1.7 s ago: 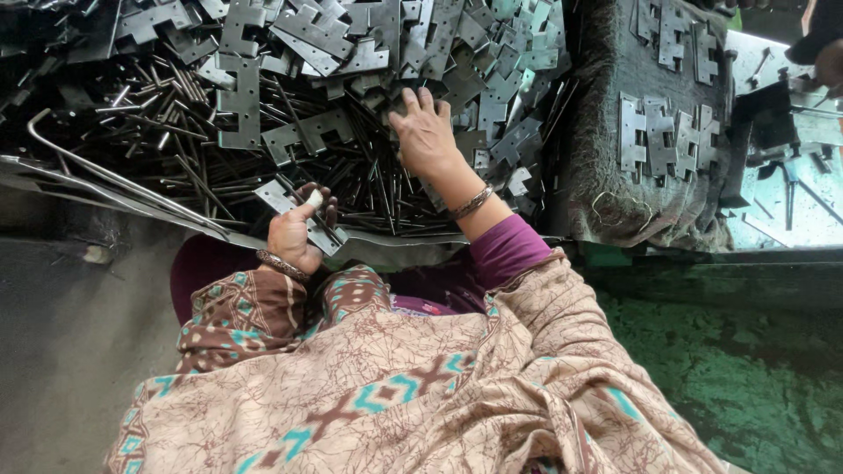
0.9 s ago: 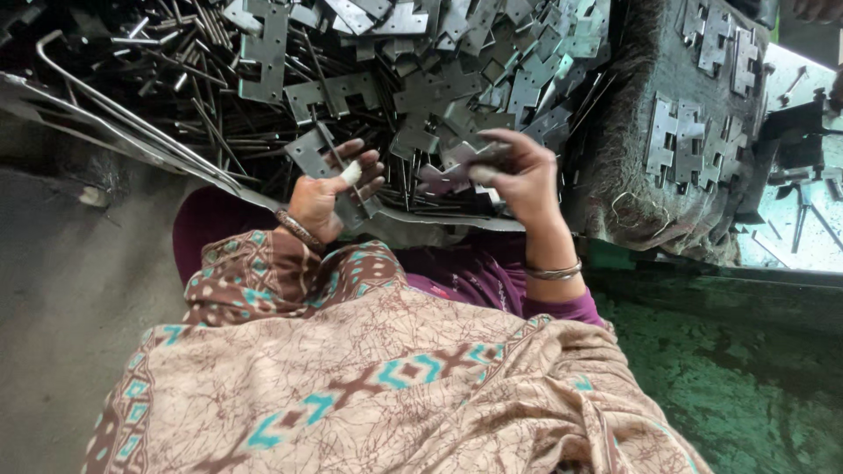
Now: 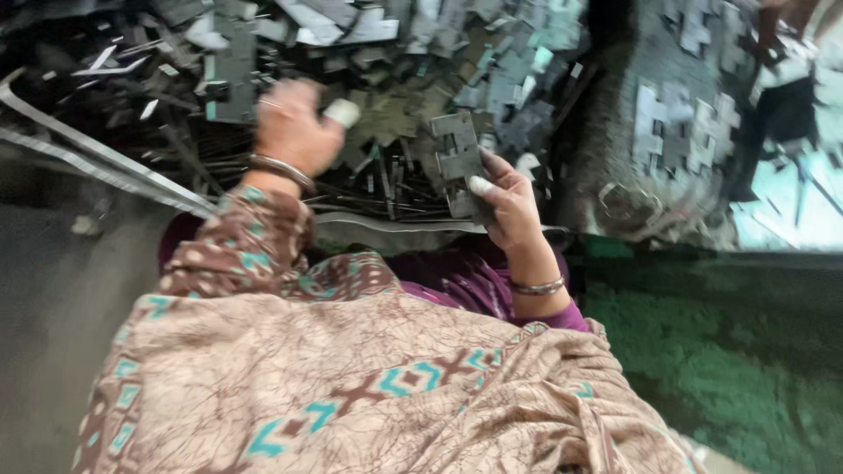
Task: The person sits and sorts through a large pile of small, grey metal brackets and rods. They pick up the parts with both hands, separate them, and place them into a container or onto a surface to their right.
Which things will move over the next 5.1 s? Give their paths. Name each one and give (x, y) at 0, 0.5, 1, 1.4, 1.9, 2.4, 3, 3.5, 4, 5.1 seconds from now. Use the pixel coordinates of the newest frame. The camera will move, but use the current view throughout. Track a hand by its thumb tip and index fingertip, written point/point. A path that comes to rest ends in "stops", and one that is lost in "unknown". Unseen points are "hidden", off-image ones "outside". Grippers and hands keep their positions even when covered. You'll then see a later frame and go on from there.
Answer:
steel hinge leaf with pin: (460, 163) (577, 161) (659, 49) hidden hidden hidden hidden hidden hidden hidden
notched steel hinge leaf: (468, 161) (585, 163) (661, 51) hidden hidden hidden hidden hidden hidden hidden
steel hinge leaf with pin: (314, 116) (280, 94) (302, 95) (358, 170) (340, 178) (289, 157) (327, 177) (314, 182) (336, 184) (492, 153)
notched steel hinge leaf: hidden hidden hidden hidden (419, 130) (377, 116) (366, 150) (344, 147) (379, 157) (501, 157)
left hand: (338, 124)/(320, 107) (297, 126)/(260, 70) (284, 122)/(295, 94) (347, 189)/(365, 150) (350, 184)/(351, 165) (293, 159)/(293, 125) (321, 152)/(338, 141) (332, 170)/(340, 169) (357, 186)/(354, 168) (376, 189)/(370, 142)
right hand: (470, 183)/(466, 147) (585, 177)/(596, 147) (650, 77)/(674, 44) (488, 150)/(483, 106) (413, 155)/(400, 118) (417, 126)/(391, 103) (389, 188)/(388, 165) (389, 198)/(377, 174) (395, 162)/(398, 138) (507, 170)/(504, 145)

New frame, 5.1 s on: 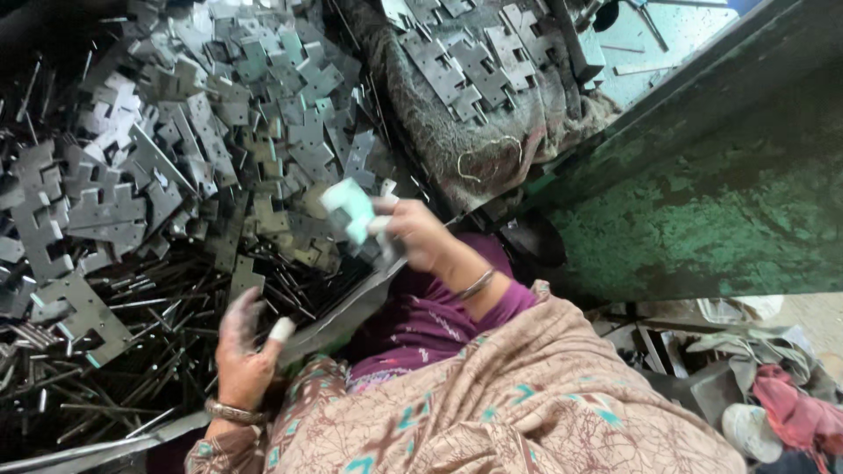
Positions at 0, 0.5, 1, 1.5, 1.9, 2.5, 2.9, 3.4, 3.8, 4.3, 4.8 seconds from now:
steel hinge leaf with pin: (356, 215) outside hidden hidden hidden hidden hidden hidden hidden hidden hidden
notched steel hinge leaf: (362, 215) outside hidden hidden hidden hidden hidden hidden hidden hidden hidden
steel hinge leaf with pin: (87, 316) (87, 316) (75, 313) (64, 310) (55, 319) (116, 387) (119, 404) (136, 357) (137, 354) (64, 437) (65, 392)
notched steel hinge leaves: hidden hidden hidden hidden hidden (95, 187) (107, 188) (287, 137) (311, 182) stops
left hand: (280, 324)/(249, 291) (224, 336)/(186, 325) (212, 329)/(168, 323) (124, 328)/(49, 323) (93, 345)/(84, 335) (125, 378)/(111, 357) (133, 389)/(103, 371) (142, 365)/(128, 360) (140, 355)/(126, 356) outside (99, 365)/(78, 360)
right hand: (374, 222)/(359, 203) outside (360, 126)/(350, 111) (362, 203)/(348, 193) (243, 222)/(197, 208) (163, 198)/(111, 191) (168, 196)/(118, 181) (352, 181)/(309, 148) (381, 224)/(373, 188) (235, 233)/(204, 195) (175, 245)/(100, 217)

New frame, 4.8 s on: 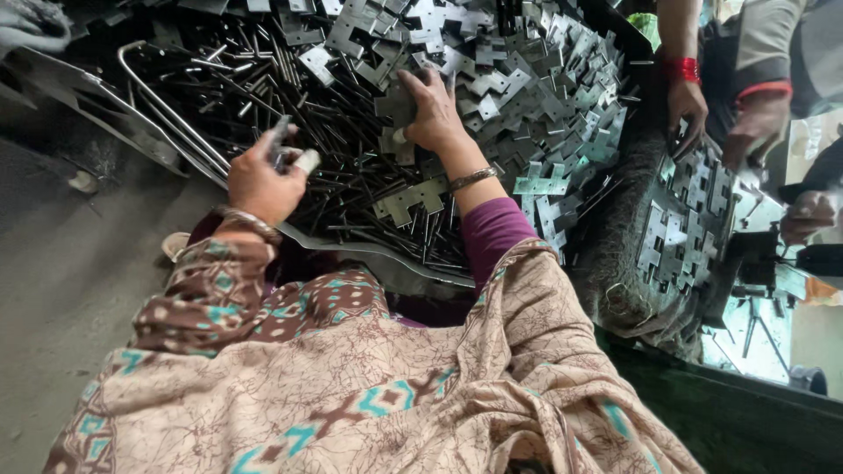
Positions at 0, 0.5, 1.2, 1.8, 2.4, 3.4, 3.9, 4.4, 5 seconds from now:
steel hinge leaf with pin: (281, 145) (329, 182) (305, 174) (388, 230) (443, 210) (646, 265) (703, 204) hidden hidden
notched steel hinge leaf: (399, 105) (516, 168) (573, 233) (443, 243) (453, 211) (662, 271) (712, 208) hidden hidden
steel hinge leaf with pin: hidden hidden hidden hidden hidden (337, 45) (346, 112) (379, 171) (377, 193)
left hand: (312, 154)/(298, 132) (336, 182)/(336, 177) (309, 148)/(317, 142) (399, 218)/(418, 208) (436, 232)/(438, 215) (341, 69)/(344, 65) (302, 105)/(324, 99) (348, 176)/(377, 158) (370, 196)/(369, 180)
right hand: (404, 132)/(400, 69) (527, 175)/(553, 144) (582, 221)/(574, 203) (464, 247)/(441, 228) (454, 248)/(464, 201) (642, 286)/(656, 263) (680, 230)/(732, 203) (617, 216)/(628, 195) (462, 197)/(473, 155)

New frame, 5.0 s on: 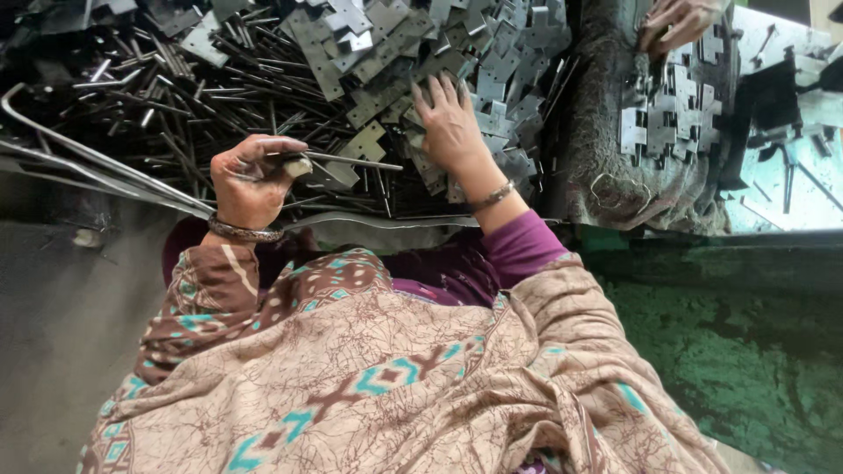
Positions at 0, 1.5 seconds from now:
steel hinge leaf with pin: (316, 158) (356, 174)
notched steel hinge leaf: (435, 90) (373, 178)
left hand: (310, 164)/(302, 147) (338, 141)/(332, 128)
right hand: (422, 135)/(419, 85) (395, 194)/(378, 168)

